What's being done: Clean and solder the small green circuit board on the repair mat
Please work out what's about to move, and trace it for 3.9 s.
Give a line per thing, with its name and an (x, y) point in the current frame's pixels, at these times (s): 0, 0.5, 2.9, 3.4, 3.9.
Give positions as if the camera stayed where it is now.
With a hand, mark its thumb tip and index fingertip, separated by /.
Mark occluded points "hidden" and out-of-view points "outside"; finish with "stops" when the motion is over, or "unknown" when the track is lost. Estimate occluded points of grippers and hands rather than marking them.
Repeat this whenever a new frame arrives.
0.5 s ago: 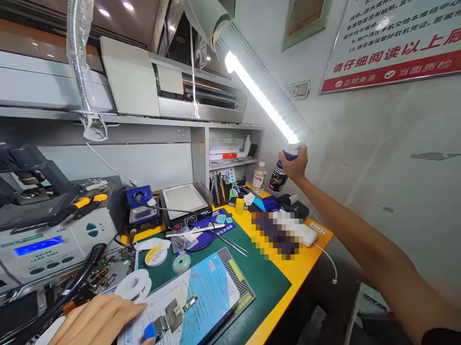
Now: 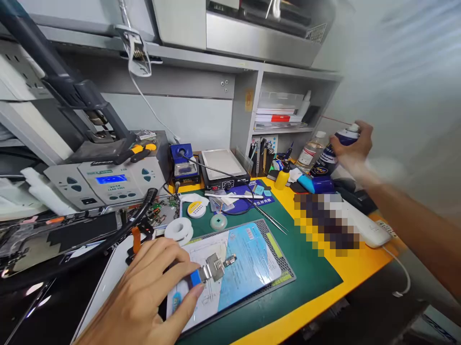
small circuit board with metal and blue USB connector: (214, 268) (214, 268) (211, 283) stops
left hand: (195, 284)/(199, 271) (190, 289)/(201, 275) (193, 294)/(195, 286) (191, 293)/(196, 283) (189, 292)/(201, 282)
right hand: (340, 129)/(350, 122) (362, 136)/(372, 124) (287, 159)/(287, 158) (278, 189)/(276, 184) (242, 196)/(241, 191)

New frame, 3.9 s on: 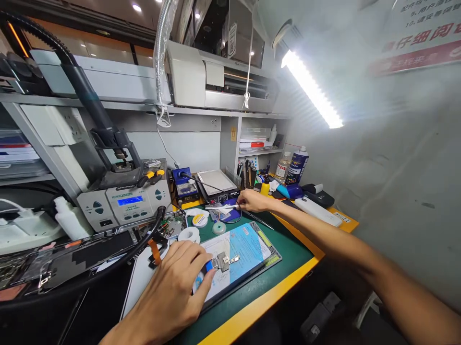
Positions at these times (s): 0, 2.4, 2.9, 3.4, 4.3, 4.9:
white toothbrush with dark grip: (225, 207) (257, 225) (251, 222) (232, 231) (227, 236) (221, 242)
right hand: (235, 205)/(234, 201) (268, 223)/(263, 225) (258, 222)/(256, 227) (244, 245)/(243, 241) (238, 254)/(240, 250) (233, 259)/(237, 255)

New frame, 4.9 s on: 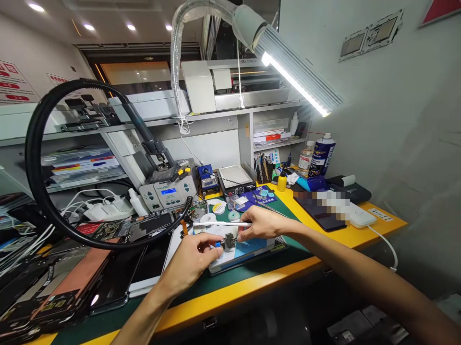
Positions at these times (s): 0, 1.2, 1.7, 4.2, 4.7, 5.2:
white toothbrush with dark grip: (227, 224) (260, 223) (259, 222) hidden (259, 220) (263, 225)
small circuit board with metal and blue USB connector: (228, 242) (226, 234) stops
left hand: (224, 247)/(221, 243) (216, 241)/(223, 234) (216, 240)/(224, 231) (221, 244)/(229, 242) (231, 251)/(234, 238) (232, 251)/(233, 238)
right hand: (238, 239)/(244, 238) (264, 221)/(261, 223) (263, 222)/(261, 223) unknown

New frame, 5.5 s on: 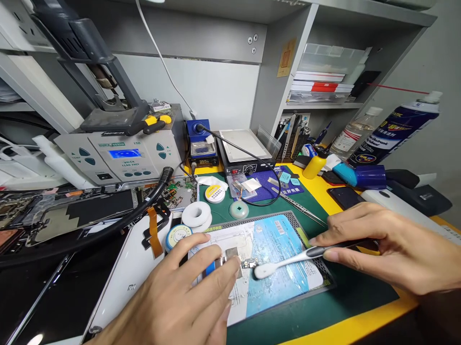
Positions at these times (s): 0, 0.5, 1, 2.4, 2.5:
white toothbrush with dark grip: (310, 253) (304, 249) (310, 242) (315, 228) (314, 226)
left hand: (228, 293)/(241, 283) (246, 301)/(250, 268) (220, 288)/(240, 281) (223, 264)/(230, 251) (223, 267)/(230, 254)
right hand: (324, 254)/(309, 245) (324, 250)/(307, 243) (323, 248)/(306, 240) (327, 231)/(316, 221) (326, 230)/(316, 221)

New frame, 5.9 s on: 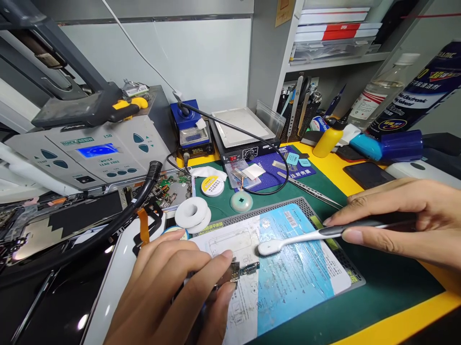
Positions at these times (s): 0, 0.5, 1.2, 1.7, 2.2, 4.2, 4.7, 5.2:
white toothbrush with dark grip: hidden hidden (313, 245) (315, 244) (321, 235) (322, 229) (323, 218) (325, 207)

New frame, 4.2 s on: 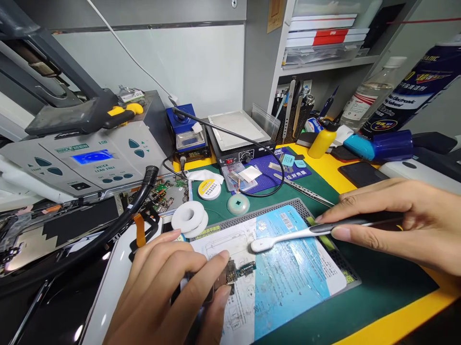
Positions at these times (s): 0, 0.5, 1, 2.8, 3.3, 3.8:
white toothbrush with dark grip: (317, 230) (318, 219) (319, 209) (279, 179) (281, 187) (292, 194)
small circuit board with metal and blue USB connector: (227, 275) (227, 274) (225, 269) (224, 257) stops

